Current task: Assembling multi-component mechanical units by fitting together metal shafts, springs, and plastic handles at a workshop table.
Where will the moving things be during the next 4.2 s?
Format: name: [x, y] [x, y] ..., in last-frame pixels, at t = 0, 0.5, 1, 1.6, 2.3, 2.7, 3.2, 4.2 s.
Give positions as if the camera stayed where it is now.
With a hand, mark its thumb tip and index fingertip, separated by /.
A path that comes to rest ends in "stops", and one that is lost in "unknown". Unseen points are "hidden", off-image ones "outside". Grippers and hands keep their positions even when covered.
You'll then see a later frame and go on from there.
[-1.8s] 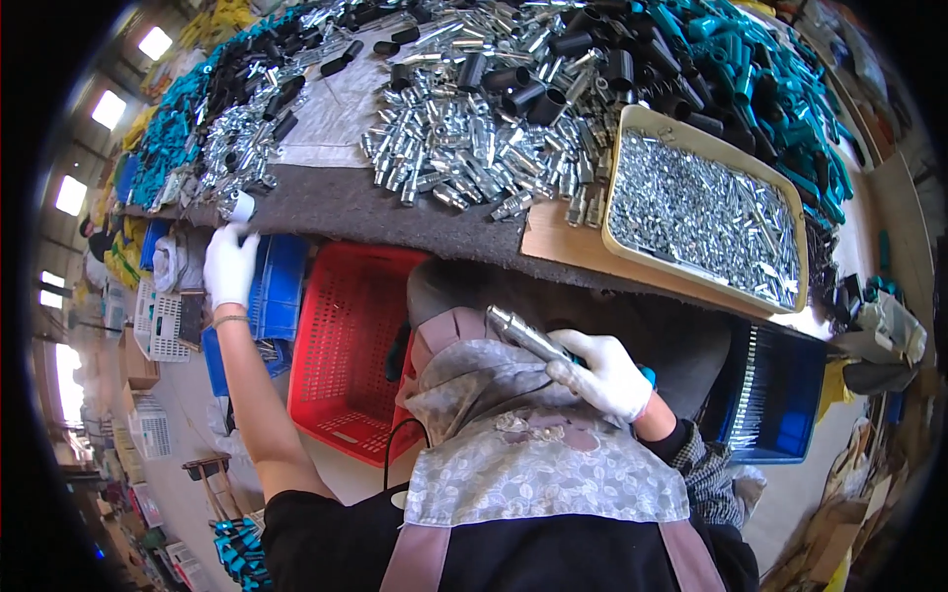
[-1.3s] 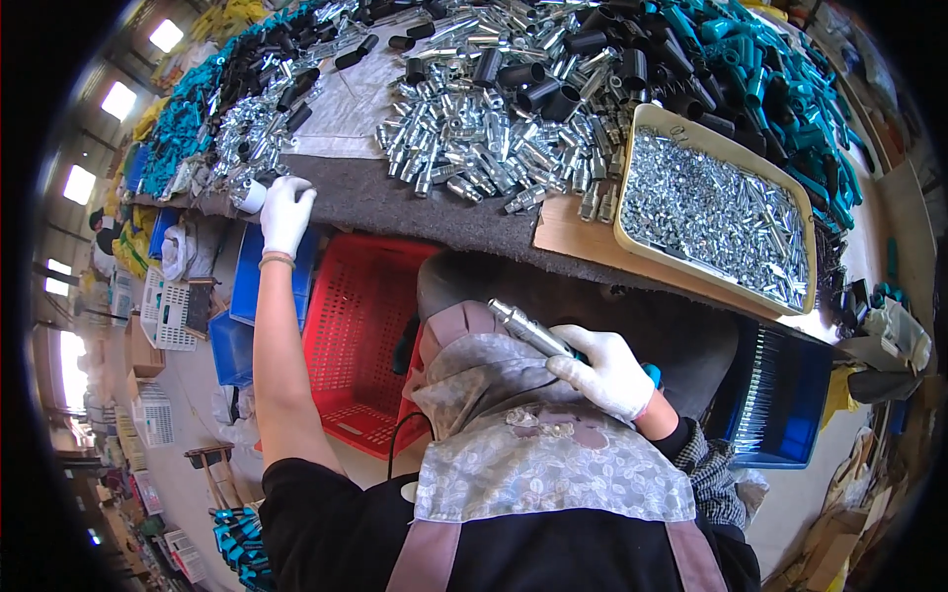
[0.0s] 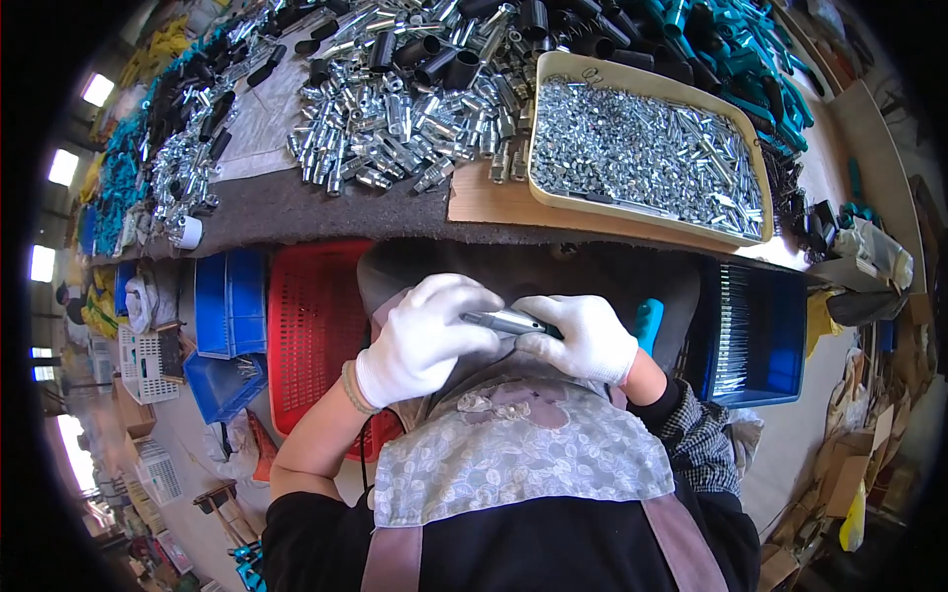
assembled tool with steel barrel and teal handle: [539, 329] [536, 338] [540, 331] [543, 321] [546, 318] [613, 304] [512, 334] [527, 311]
left hand: [470, 333]/[491, 328] [458, 340]/[479, 299] [497, 342]/[521, 299] [486, 339]/[508, 319] [487, 330]/[487, 300] [504, 376]/[515, 270] [504, 349]/[514, 309] [528, 321]/[519, 301]
right hand: [521, 342]/[518, 310] [519, 358]/[516, 317] [537, 355]/[524, 328] [529, 346]/[525, 310] [529, 342]/[528, 304] [670, 290]/[627, 263] [532, 271]/[528, 267] [514, 272]/[510, 263]

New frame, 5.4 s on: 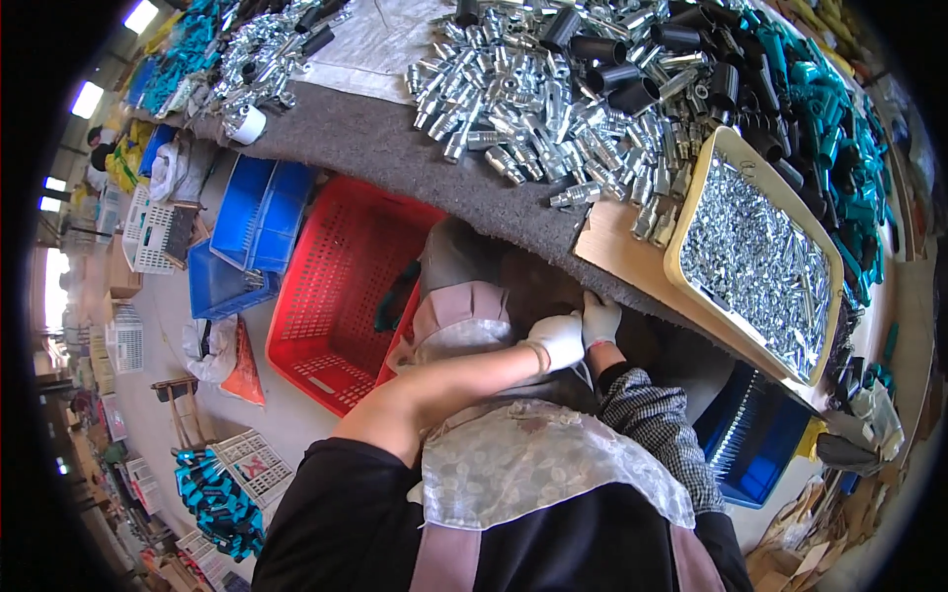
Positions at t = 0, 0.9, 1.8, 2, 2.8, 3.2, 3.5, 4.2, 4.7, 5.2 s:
assembled tool with steel barrel and teal handle: [578, 317] [382, 295] [399, 299] [399, 299] hidden hidden hidden hidden hidden hidden
stepped steel shaft: hidden hidden hidden [682, 108] [540, 237] [574, 216] [571, 216] [618, 260] [648, 305] [666, 337]
hollow steel tube: hidden hidden hidden hidden hidden hidden [634, 53] [584, 172] [579, 296] [600, 330]
left hand: [582, 343]/[576, 329] [396, 306]/[397, 292] outside outside [617, 44]/[593, 31] [659, 92]/[640, 67] [623, 53]/[654, 45] [576, 152]/[597, 103] [601, 314]/[591, 227] [630, 373]/[620, 319]
right hand: [585, 293]/[590, 288] [564, 338]/[553, 336] [668, 96]/[669, 95] [723, 111]/[719, 103] [553, 230]/[515, 223] [584, 221]/[553, 201] [581, 218]/[543, 201] [622, 276]/[582, 255] [644, 322]/[610, 295] [648, 356]/[635, 328]

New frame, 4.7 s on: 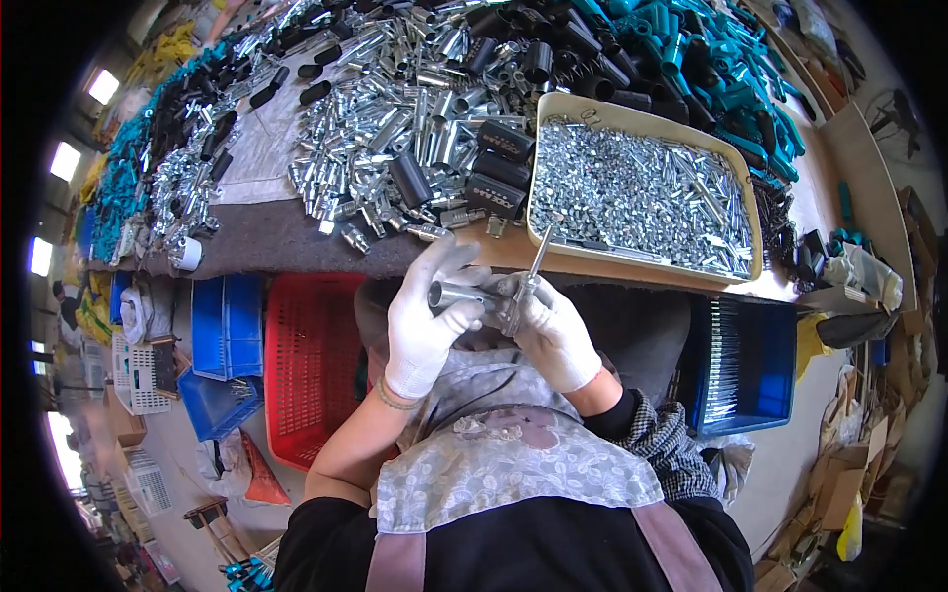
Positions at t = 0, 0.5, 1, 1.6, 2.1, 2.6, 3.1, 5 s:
stepped steel shaft: [529, 278] [565, 299] [584, 293] [560, 346] [525, 300] [513, 244] [558, 188] [561, 210]
hollow steel tube: [459, 296] [485, 316] [541, 325] [553, 347] [537, 316] [565, 293] [603, 184] [600, 185]
dark coil spring: hidden hidden hidden hidden hidden hidden [717, 174] [594, 292]
left hand: [482, 303]/[449, 236] [526, 342]/[506, 300] [573, 356]/[565, 308] [577, 390]/[577, 343] [563, 331]/[550, 294] [532, 240]/[516, 188] [576, 197]/[578, 186] [606, 331]/[601, 292]
right hand: [526, 294]/[495, 285] [551, 323]/[535, 304] [564, 323]/[541, 289] [610, 168]/[633, 163] [703, 165]/[704, 158] [700, 169]/[706, 154] [734, 192]/[722, 171] [621, 301]/[624, 279]

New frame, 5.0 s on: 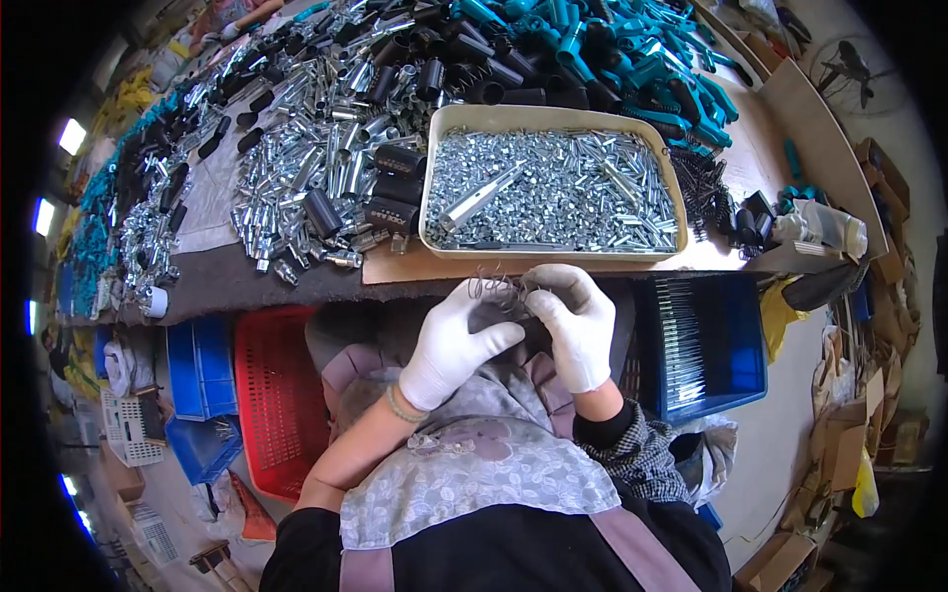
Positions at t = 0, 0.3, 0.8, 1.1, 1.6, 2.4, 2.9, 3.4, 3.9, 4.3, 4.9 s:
stepped steel shaft: [456, 218] [456, 218] [458, 208] [460, 202] [421, 308] [481, 374] [484, 368] [446, 362] [378, 356] [369, 359] [388, 379]
hollow steel tube: [492, 188] [492, 188] [492, 188] [491, 187] [487, 322] [516, 368] [521, 359] [484, 355] [408, 324] [398, 328] [426, 359]
dark coil spring: [501, 292] [517, 278] [504, 285] [520, 279] [529, 329] [533, 366] [537, 357] [507, 351] [429, 299] [416, 305] [451, 345]
thin steel rod with thick end: hidden hidden hidden hidden hidden hidden hidden [680, 299] [458, 349] [446, 355] [507, 334]
left hand: [517, 328]/[509, 290] [492, 304]/[485, 275] [470, 176]/[455, 146] [470, 204]/[467, 184] [436, 314]/[446, 300] [504, 387]/[508, 363] [509, 376]/[515, 348] [473, 374]/[478, 344] [406, 357]/[400, 320] [392, 358]/[389, 328] [417, 381]/[410, 349]
right hand: [529, 297]/[531, 274] [529, 298]/[528, 272] [543, 305]/[514, 295] [560, 290]/[532, 283] [544, 318]/[522, 316] [615, 333]/[610, 328] [673, 325]/[667, 316] [669, 310]/[673, 301] [464, 358]/[456, 339] [452, 366]/[447, 353] [527, 337]/[526, 330]

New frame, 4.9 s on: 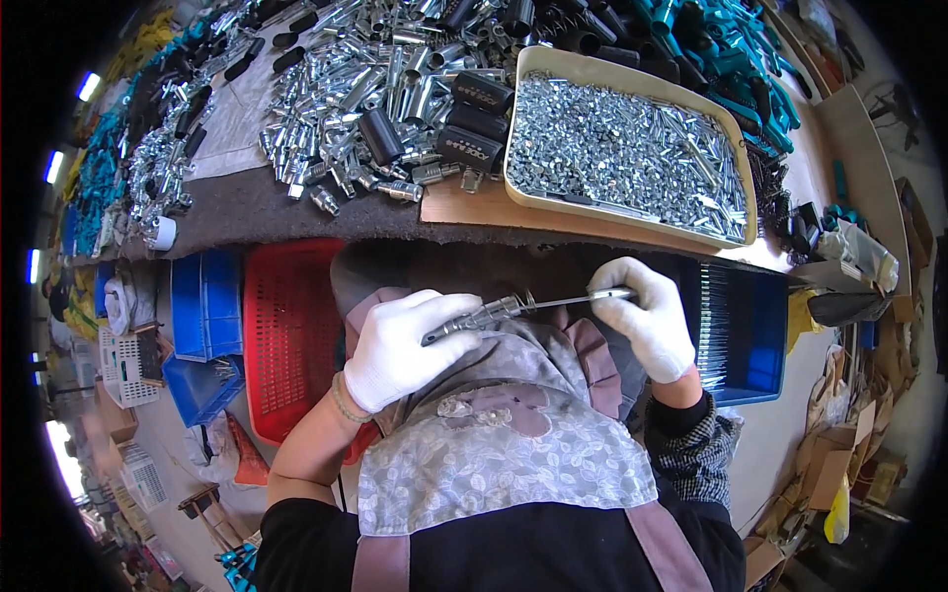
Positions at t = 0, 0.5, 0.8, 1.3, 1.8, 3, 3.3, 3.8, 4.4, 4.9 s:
stepped steel shaft: [438, 334] [457, 345] [441, 332] [454, 339] [443, 325] [463, 335] [456, 329] [460, 347] hidden hidden
hollow steel tube: [486, 315] [506, 333] [497, 312] [503, 314] [495, 306] [523, 316] [518, 304] [516, 338] hidden hidden
dark coil spring: [517, 303] [532, 327] [532, 301] [531, 305] [522, 296] [555, 310] [550, 295] [542, 335] hidden hidden
thin steel rod with thick end: [578, 299] [550, 323] [554, 290] hidden hidden hidden hidden hidden hidden hidden
teal plastic handle sleeve: hidden hidden hidden hidden hidden [717, 168] [671, 231] [593, 327] [528, 350] [546, 323]
left hand: [472, 339]/[469, 302] [487, 352]/[494, 321] [482, 340]/[482, 303] [485, 340]/[486, 307] [472, 329]/[476, 299] [496, 341]/[501, 304] [493, 334]/[493, 296] [491, 360]/[498, 325] [527, 385]/[535, 327] [531, 357]/[541, 303]
right hand: [601, 306]/[597, 298] [532, 341]/[543, 312] [572, 324]/[562, 290] [555, 349]/[534, 307] [637, 259]/[620, 227] [713, 161]/[727, 157] [681, 263]/[665, 224] [608, 348]/[590, 298] [546, 363]/[527, 309] [624, 129]/[630, 125]

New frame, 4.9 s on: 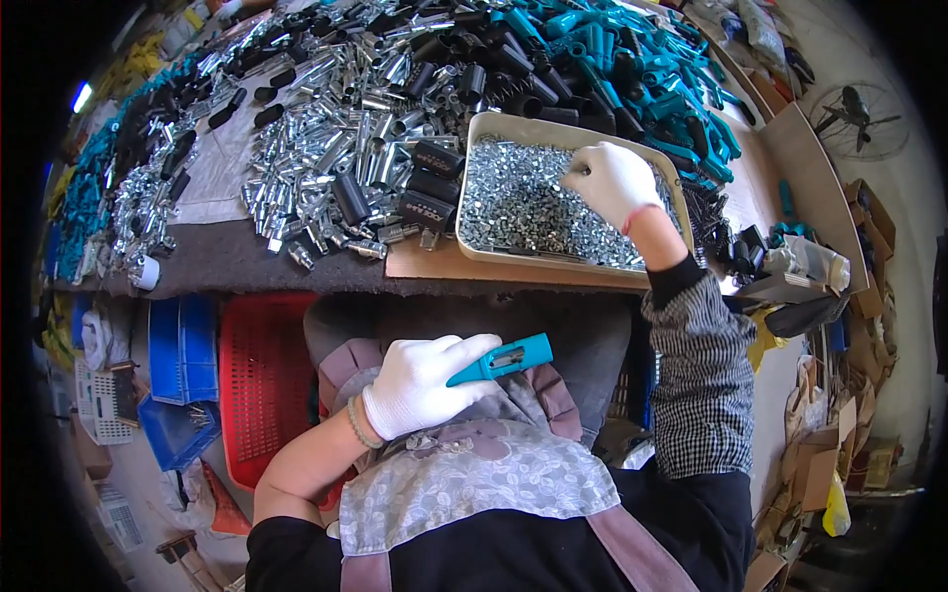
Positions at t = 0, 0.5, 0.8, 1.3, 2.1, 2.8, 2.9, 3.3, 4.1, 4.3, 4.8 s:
teal plastic handle sleeve: [501, 360] [485, 347] [465, 362] [480, 362] [490, 348] [479, 355] [476, 351] [471, 345] [475, 333] [461, 304] [454, 288]
left hand: [490, 391]/[495, 342] [475, 378]/[476, 331] [477, 382]/[474, 342] [478, 389]/[479, 346] [464, 377]/[476, 330] [459, 372]/[484, 296] [460, 372]/[484, 288] [454, 366]/[470, 288] [457, 368]/[460, 320] [445, 349]/[441, 307] [448, 335]/[440, 293]
right hand: [567, 182]/[573, 178] [528, 294]/[517, 284] [491, 362]/[490, 354] [502, 377]/[508, 351] [561, 205]/[566, 202] [478, 333]/[482, 322] [479, 333]/[485, 322] [486, 365]/[477, 324] [566, 207]/[565, 202] [533, 248]/[532, 240] [470, 322]/[467, 311]

